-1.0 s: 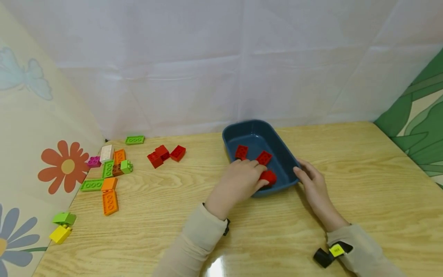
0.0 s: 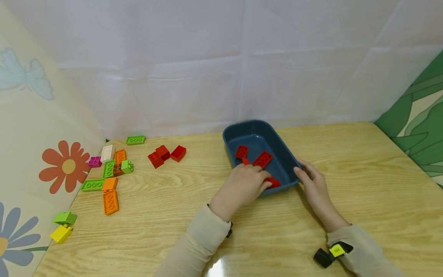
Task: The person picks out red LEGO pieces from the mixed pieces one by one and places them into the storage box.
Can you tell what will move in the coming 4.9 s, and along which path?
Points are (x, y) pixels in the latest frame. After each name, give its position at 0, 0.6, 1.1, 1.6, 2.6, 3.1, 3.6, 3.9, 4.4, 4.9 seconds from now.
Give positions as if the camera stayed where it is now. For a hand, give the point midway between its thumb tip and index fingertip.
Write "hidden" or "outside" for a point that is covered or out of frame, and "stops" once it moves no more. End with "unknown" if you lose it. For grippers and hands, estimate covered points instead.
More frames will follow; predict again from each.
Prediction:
left hand: (280, 182) (278, 180) (266, 167) (244, 155) (204, 142) (196, 147) (193, 152) (191, 154) (192, 153) (195, 150)

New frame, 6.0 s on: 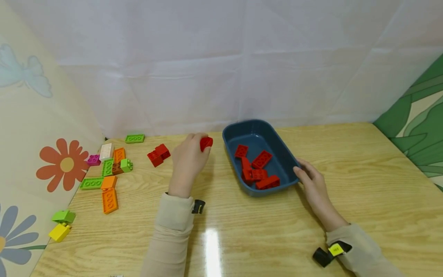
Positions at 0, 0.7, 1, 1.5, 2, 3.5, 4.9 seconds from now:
small red LEGO brick: (206, 143) (227, 146) (243, 153) (262, 163) (272, 171) (277, 177) (276, 169)
left hand: (218, 141) (240, 145) (254, 152) (272, 163) (280, 171) (285, 178) (264, 160)

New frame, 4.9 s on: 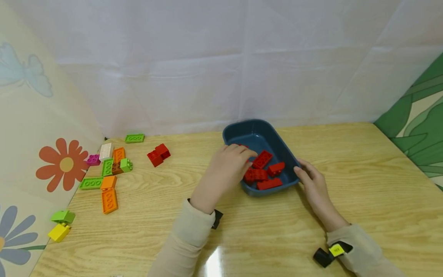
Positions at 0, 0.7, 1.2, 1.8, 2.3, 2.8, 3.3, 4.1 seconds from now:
left hand: (264, 160) (236, 146) (211, 140) (187, 140) (172, 145) (165, 149) stops

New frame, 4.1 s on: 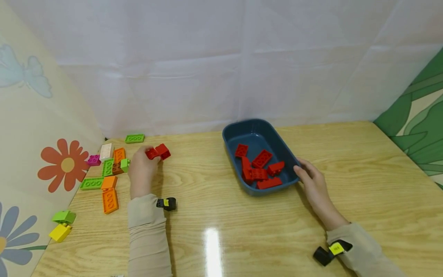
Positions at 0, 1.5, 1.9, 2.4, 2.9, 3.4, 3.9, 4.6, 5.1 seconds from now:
square red LEGO brick: (151, 153) (188, 137) (213, 139) (232, 146) (240, 152) (243, 157) (243, 157) stops
left hand: (163, 151) (201, 134) (226, 137) (246, 144) (254, 150) (256, 155) (255, 155) (252, 151) (240, 144)

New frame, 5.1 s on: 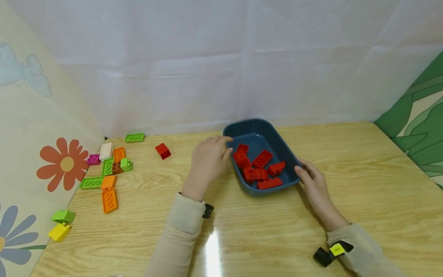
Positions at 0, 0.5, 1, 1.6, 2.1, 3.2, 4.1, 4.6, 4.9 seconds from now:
square red LEGO brick: (163, 151) (163, 151) (163, 151) (163, 151) (163, 151) (165, 151) (171, 144) (179, 139) (188, 136)
left hand: (241, 144) (225, 139) (204, 137) (187, 139) (173, 143) (173, 149) (179, 143) (188, 138) (197, 135)

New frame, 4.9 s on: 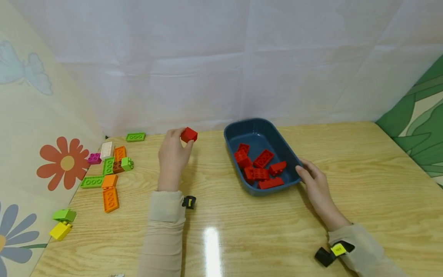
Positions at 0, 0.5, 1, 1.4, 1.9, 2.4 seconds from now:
square red LEGO brick: (189, 135) (203, 134) (228, 136) (245, 141) (261, 151) (263, 159)
left hand: (198, 135) (213, 133) (237, 135) (254, 140) (271, 152) (272, 160)

